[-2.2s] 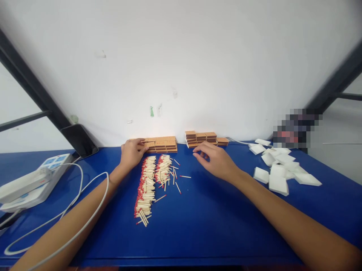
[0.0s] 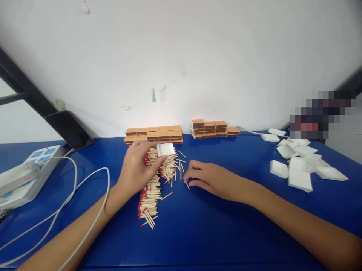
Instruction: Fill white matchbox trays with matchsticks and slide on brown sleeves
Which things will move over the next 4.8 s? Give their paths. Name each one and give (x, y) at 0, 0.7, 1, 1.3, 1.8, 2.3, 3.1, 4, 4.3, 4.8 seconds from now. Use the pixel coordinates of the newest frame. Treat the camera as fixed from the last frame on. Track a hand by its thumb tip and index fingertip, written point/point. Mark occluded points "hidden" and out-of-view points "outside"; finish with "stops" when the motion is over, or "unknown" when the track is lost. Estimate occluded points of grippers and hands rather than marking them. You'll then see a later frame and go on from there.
white matchbox tray: (166, 150) (169, 154) (172, 157) (183, 169) (172, 153) (171, 154) (171, 155) (182, 167) (174, 157) (169, 153)
red-tipped matchstick: (188, 186) (191, 171) (193, 167) (186, 169) hidden hidden hidden hidden hidden hidden
small bunch of matchsticks: hidden hidden hidden hidden hidden (183, 167) (179, 176) (183, 168) hidden hidden
left hand: (164, 156)/(160, 146) (168, 161)/(166, 150) (171, 164)/(169, 152) (182, 178)/(183, 162) (170, 160)/(167, 151) (171, 160)/(167, 152) (172, 161)/(169, 152) (182, 176)/(182, 160) (175, 165)/(171, 153) (170, 159)/(167, 150)
right hand: (191, 182)/(188, 186) (193, 170)/(197, 170) (195, 165)/(198, 168) (190, 166)/(192, 169) (191, 166)/(182, 166) (193, 168)/(183, 170) (178, 174)/(188, 174) (187, 165)/(188, 170) (192, 157)/(190, 160) (183, 163)/(185, 164)

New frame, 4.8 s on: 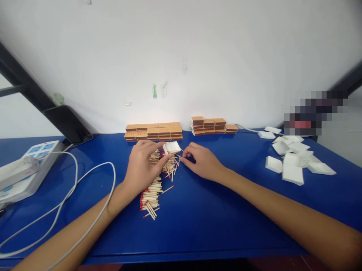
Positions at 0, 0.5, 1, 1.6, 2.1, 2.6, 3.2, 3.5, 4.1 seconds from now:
white matchbox tray: (172, 148) (172, 148) (173, 149) (181, 159) (165, 143) (163, 142) (166, 144) stops
small bunch of matchsticks: (180, 157) (183, 158) (191, 156) (183, 159) hidden hidden hidden hidden hidden
pair of red-tipped matchsticks: hidden hidden hidden hidden hidden (176, 167) (190, 161) stops
left hand: (171, 154)/(168, 145) (172, 154)/(168, 146) (173, 155)/(168, 147) (181, 168)/(179, 153) (165, 149)/(161, 141) (164, 148)/(160, 140) (166, 150)/(162, 142) stops
right hand: (183, 158)/(185, 159) (184, 161)/(187, 161) (198, 156)/(199, 160) (187, 158)/(189, 161) (188, 146)/(188, 149) (177, 165)/(180, 163) (194, 163)/(197, 164) (193, 161)/(197, 164) (192, 158)/(194, 161)

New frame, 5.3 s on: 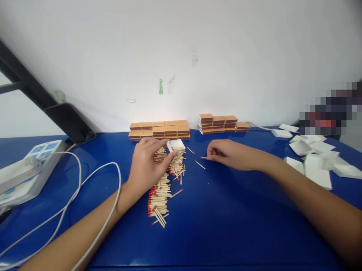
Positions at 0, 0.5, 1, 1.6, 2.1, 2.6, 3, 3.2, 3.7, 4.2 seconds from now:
white matchbox tray: (176, 145) (177, 146) (180, 151) (187, 158) (180, 146) (179, 147) (178, 146) (179, 147) stops
pair of red-tipped matchsticks: (203, 160) (199, 162) (195, 149) (188, 159) hidden hidden hidden hidden hidden hidden
red-tipped matchstick: (177, 193) (177, 193) (177, 193) (177, 193) (177, 193) (186, 171) (185, 169) (190, 173) (194, 171) (199, 148)
left hand: (176, 152)/(172, 143) (177, 153)/(172, 143) (182, 159)/(178, 147) (188, 166)/(187, 151) (179, 153)/(176, 142) (180, 154)/(177, 143) (178, 153)/(176, 142) (180, 154)/(177, 143) stops
right hand: (208, 157)/(211, 159) (199, 164)/(206, 166) (201, 148)/(203, 152) (193, 158)/(194, 161) (182, 195)/(178, 191) (192, 166)/(192, 171) (188, 169)/(184, 170) (194, 171)/(190, 177) (190, 175)/(201, 175) (207, 147)/(207, 150)

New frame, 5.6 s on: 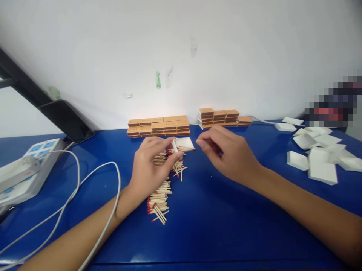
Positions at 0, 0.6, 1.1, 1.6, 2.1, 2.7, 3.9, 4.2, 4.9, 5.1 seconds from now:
white matchbox tray: (183, 145) (173, 137) (175, 139) (175, 138) (176, 140) (177, 142) (178, 141) (178, 141) (177, 143) (178, 145)
red-tipped matchstick: (181, 175) (181, 175) (181, 177) (191, 164) (195, 152) (190, 152) (189, 159) stops
red-tipped matchstick: (190, 147) (190, 147) (190, 147) (190, 147) (190, 147) (190, 147) (190, 148) (187, 149) (193, 154) (195, 153)
left hand: (183, 153)/(179, 140) (174, 145)/(170, 134) (175, 146)/(172, 134) (175, 146)/(171, 134) (177, 148)/(174, 135) (178, 150)/(175, 137) (180, 149)/(176, 136) (179, 150)/(177, 137) (179, 150)/(176, 138) (180, 152)/(176, 140)
right hand: (201, 141)/(200, 145) (196, 145)/(195, 150) (182, 173)/(192, 171) (197, 166)/(198, 170) (199, 147)/(201, 151) (196, 148)/(195, 150) (191, 149)/(192, 150) (189, 150)/(192, 153) (197, 151)/(202, 155) (199, 150)/(203, 153)

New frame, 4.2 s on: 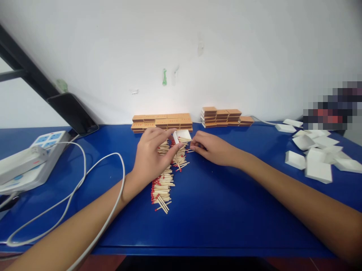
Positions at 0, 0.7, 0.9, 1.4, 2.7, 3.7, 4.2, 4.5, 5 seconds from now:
white matchbox tray: (182, 136) (181, 138) (182, 140) (182, 140) (180, 136) (182, 138) (182, 141) (184, 143) (191, 147)
red-tipped matchstick: (191, 145) (196, 149) (198, 149) (196, 154) hidden hidden hidden hidden hidden
small bunch of matchsticks: hidden hidden hidden hidden (184, 166) (186, 166) (196, 141) (194, 144) (193, 147)
left hand: (184, 144)/(181, 132) (183, 145)/(180, 133) (184, 147)/(180, 135) (184, 147)/(180, 135) (181, 143)/(177, 132) (184, 145)/(180, 135) (183, 147)/(179, 136) (186, 150)/(182, 138) (191, 155)/(188, 140)
right hand: (192, 146)/(194, 150) (200, 147)/(204, 151) (201, 146)/(205, 149) (199, 152)/(204, 155) (188, 167)/(189, 169) (190, 164)/(192, 167) (205, 140)/(205, 142) (202, 143)/(203, 146) (200, 145)/(199, 147)

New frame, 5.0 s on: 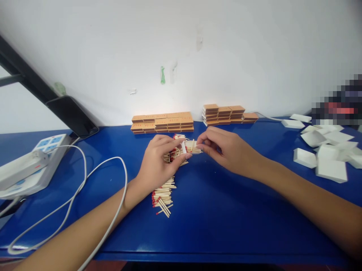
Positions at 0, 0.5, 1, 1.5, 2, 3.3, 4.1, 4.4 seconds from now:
white matchbox tray: (191, 148) (193, 150) (180, 137) (180, 138) (180, 139) (191, 145) (183, 138) (184, 139)
small bunch of matchsticks: hidden hidden (185, 165) (184, 167) (184, 166) (192, 144) hidden hidden
left hand: (192, 155)/(189, 140) (193, 159)/(191, 143) (180, 143)/(175, 133) (182, 145)/(177, 133) (181, 145)/(178, 134) (191, 155)/(190, 139) (184, 145)/(180, 132) (183, 145)/(181, 133)
right hand: (201, 145)/(200, 147) (201, 144)/(201, 147) (192, 162)/(192, 164) (190, 164)/(191, 166) (192, 162)/(194, 165) (198, 145)/(200, 146) (188, 167)/(188, 169) (187, 167)/(185, 166)

